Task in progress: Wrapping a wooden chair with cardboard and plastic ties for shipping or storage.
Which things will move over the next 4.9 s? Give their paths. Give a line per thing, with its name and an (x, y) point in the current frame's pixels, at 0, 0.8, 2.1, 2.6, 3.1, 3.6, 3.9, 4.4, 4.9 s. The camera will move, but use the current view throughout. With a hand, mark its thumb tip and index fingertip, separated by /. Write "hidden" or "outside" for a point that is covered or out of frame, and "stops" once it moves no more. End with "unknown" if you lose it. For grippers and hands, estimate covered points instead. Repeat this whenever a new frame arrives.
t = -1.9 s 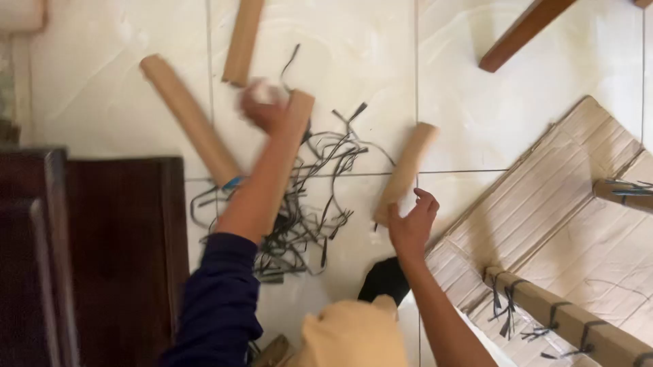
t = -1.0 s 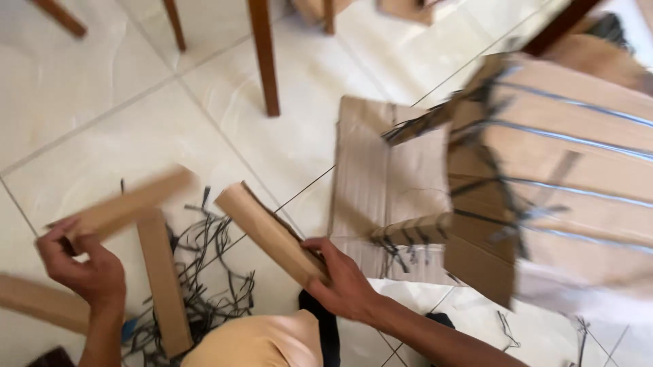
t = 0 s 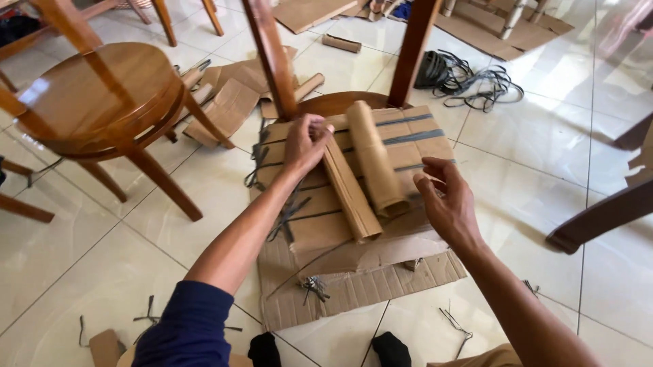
folded corrugated cardboard strip: (349, 189) (365, 166) (365, 166) (365, 166) (365, 166) (365, 166) (365, 166) (358, 173) (362, 176)
curled cardboard strip with torn edge: (375, 158) (354, 139) stops
wooden chair partly wrapped in cardboard: (352, 168) (349, 175) (337, 154) (343, 155) (342, 160) (338, 156) (332, 165) (331, 165) (325, 170)
left hand: (330, 129)/(322, 120) (273, 33)/(262, 37) (223, 88)/(192, 79) (257, 133)/(243, 121) (260, 140)/(245, 129) (272, 176)/(250, 168) (270, 198)/(244, 187) (273, 200)/(247, 187) (267, 205)/(241, 187)
right hand: (416, 179)/(425, 161) (391, 255)/(366, 270) (435, 166)/(421, 181) (424, 205)/(411, 209) (417, 198)/(408, 200) (433, 174)/(426, 187) (437, 168)/(428, 181) (378, 189)/(372, 167) (376, 194)/(382, 166)

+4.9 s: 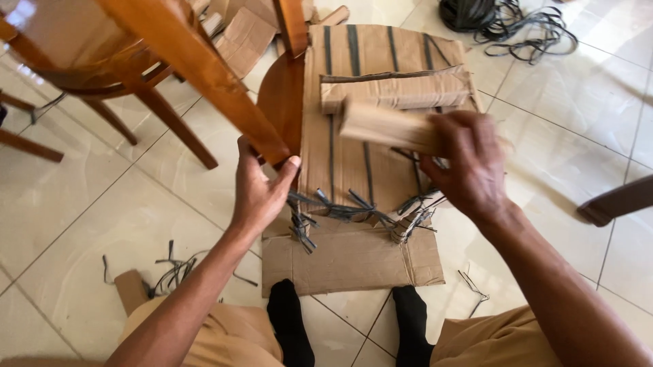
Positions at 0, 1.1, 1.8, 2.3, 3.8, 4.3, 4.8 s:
folded corrugated cardboard strip: (413, 131) (258, 150) (237, 100) (242, 94) (248, 99) (245, 111) (241, 117)
left hand: (298, 157)/(269, 135) (251, 166)/(223, 127) (220, 114)/(195, 83) (272, 99)/(240, 68) (189, 95)/(261, 71) (199, 100)/(236, 73) (198, 121)/(259, 100)
right hand: (419, 152)/(433, 119) (296, 167)/(317, 128) (255, 144)/(269, 99) (254, 150)/(251, 125) (253, 148)/(252, 96) (336, 110)/(333, 69) (398, 98)/(389, 70)

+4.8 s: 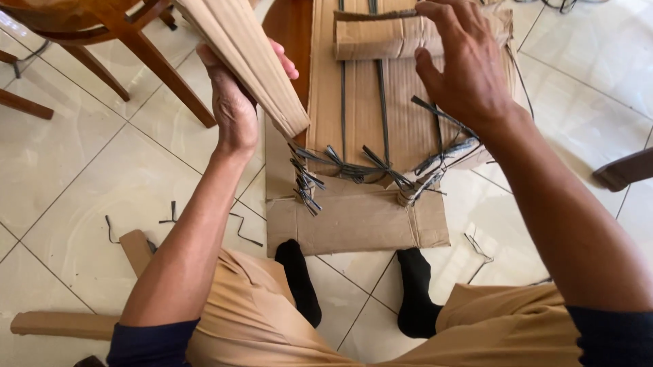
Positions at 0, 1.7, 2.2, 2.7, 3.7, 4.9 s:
folded corrugated cardboard strip: (250, 61) (272, 110) (272, 110) (272, 110) (271, 28) (269, 45)
wooden chair partly wrapped in cardboard: (388, 82) (397, 63) stops
dark plastic tie: hidden (217, 214) (225, 207) (221, 194) hidden (180, 72)
left hand: (200, 63)/(270, 41) (188, 229)/(190, 212) (266, 234)/(253, 219) (230, 206)/(220, 187) (274, 29)/outside outside

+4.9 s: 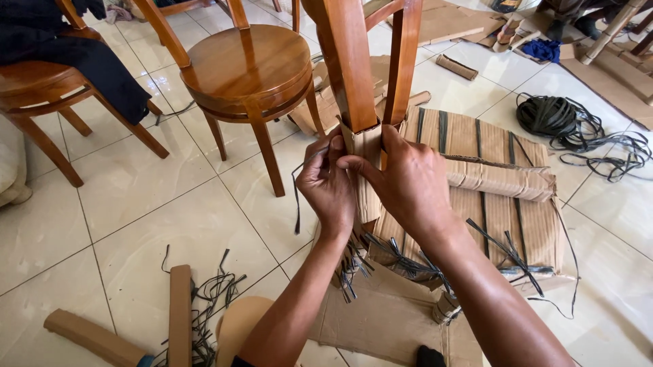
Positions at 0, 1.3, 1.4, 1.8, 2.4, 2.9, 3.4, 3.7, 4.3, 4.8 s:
dark plastic tie: (300, 175) (318, 198) (317, 200) (324, 192) (328, 196) (335, 187) (339, 181) (345, 164) (341, 150) (363, 158)
left hand: (340, 139)/(342, 133) (352, 162)/(348, 157) (350, 161)/(348, 157) (348, 166)/(347, 166) (354, 172)/(352, 165) (360, 193)/(356, 188) (320, 164)/(346, 154) (343, 169)/(346, 176) (316, 157)/(327, 154) (284, 126)/(285, 143)
right hand: (342, 164)/(382, 154) (366, 166)/(357, 163) (364, 168)/(353, 163) (366, 179)/(339, 168) (361, 175)/(346, 175) (354, 168)/(342, 164) (352, 177)/(342, 176) (359, 173)/(351, 172) (369, 161)/(356, 162) (421, 133)/(404, 146)

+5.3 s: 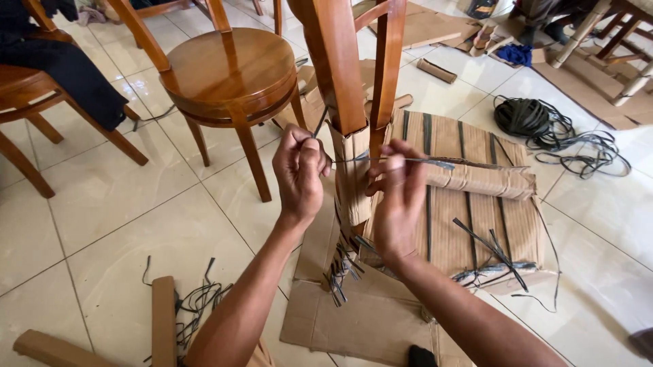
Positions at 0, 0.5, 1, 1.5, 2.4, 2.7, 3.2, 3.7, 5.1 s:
left hand: (314, 142)/(316, 152) (302, 137)/(313, 145) (306, 134)/(314, 126) (339, 168)/(336, 157) (345, 157)/(341, 153) (351, 161)/(345, 155) (352, 160)/(345, 154) (352, 162)/(347, 155) (325, 154)/(318, 142)
right hand: (397, 158)/(391, 144) (344, 178)/(364, 159) (376, 153)/(366, 166) (376, 153)/(367, 165) (361, 179)/(346, 184) (356, 183)/(340, 190) (363, 164)/(358, 174) (363, 155)/(356, 163) (422, 121)/(398, 138)

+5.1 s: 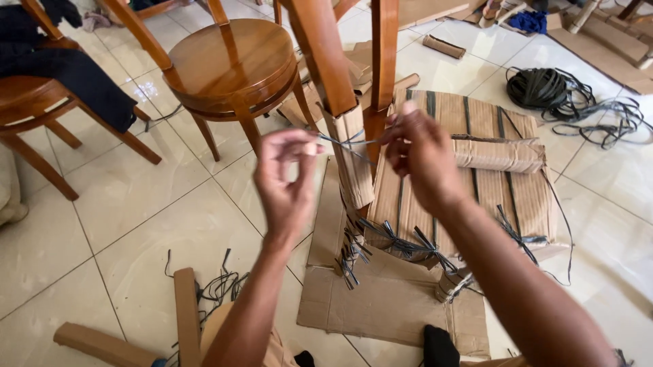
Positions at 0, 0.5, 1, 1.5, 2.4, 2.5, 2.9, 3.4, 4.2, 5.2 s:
dark plastic tie: (348, 144) hidden hidden hidden (342, 127) stops
dark plastic tie: hidden hidden (234, 297) (227, 287) (438, 158) (407, 165) (368, 154) (325, 130) (342, 180) (334, 186)
left hand: (314, 143)/(306, 131) (247, 206)/(243, 197) (255, 302)/(245, 310) (211, 291)/(214, 295) (339, 209)/(339, 204) (327, 163)/(332, 160) (335, 135)/(346, 134) (309, 125)/(309, 121) (344, 183)/(345, 168) (341, 192)/(333, 194)
right hand: (410, 103)/(388, 122) (387, 312)/(381, 297) (365, 350)/(359, 328) (362, 308)/(364, 302) (464, 181)/(454, 184) (433, 187)/(426, 198) (362, 131)/(357, 134) (384, 141)/(379, 128) (336, 190)/(334, 196) (340, 164)/(329, 161)

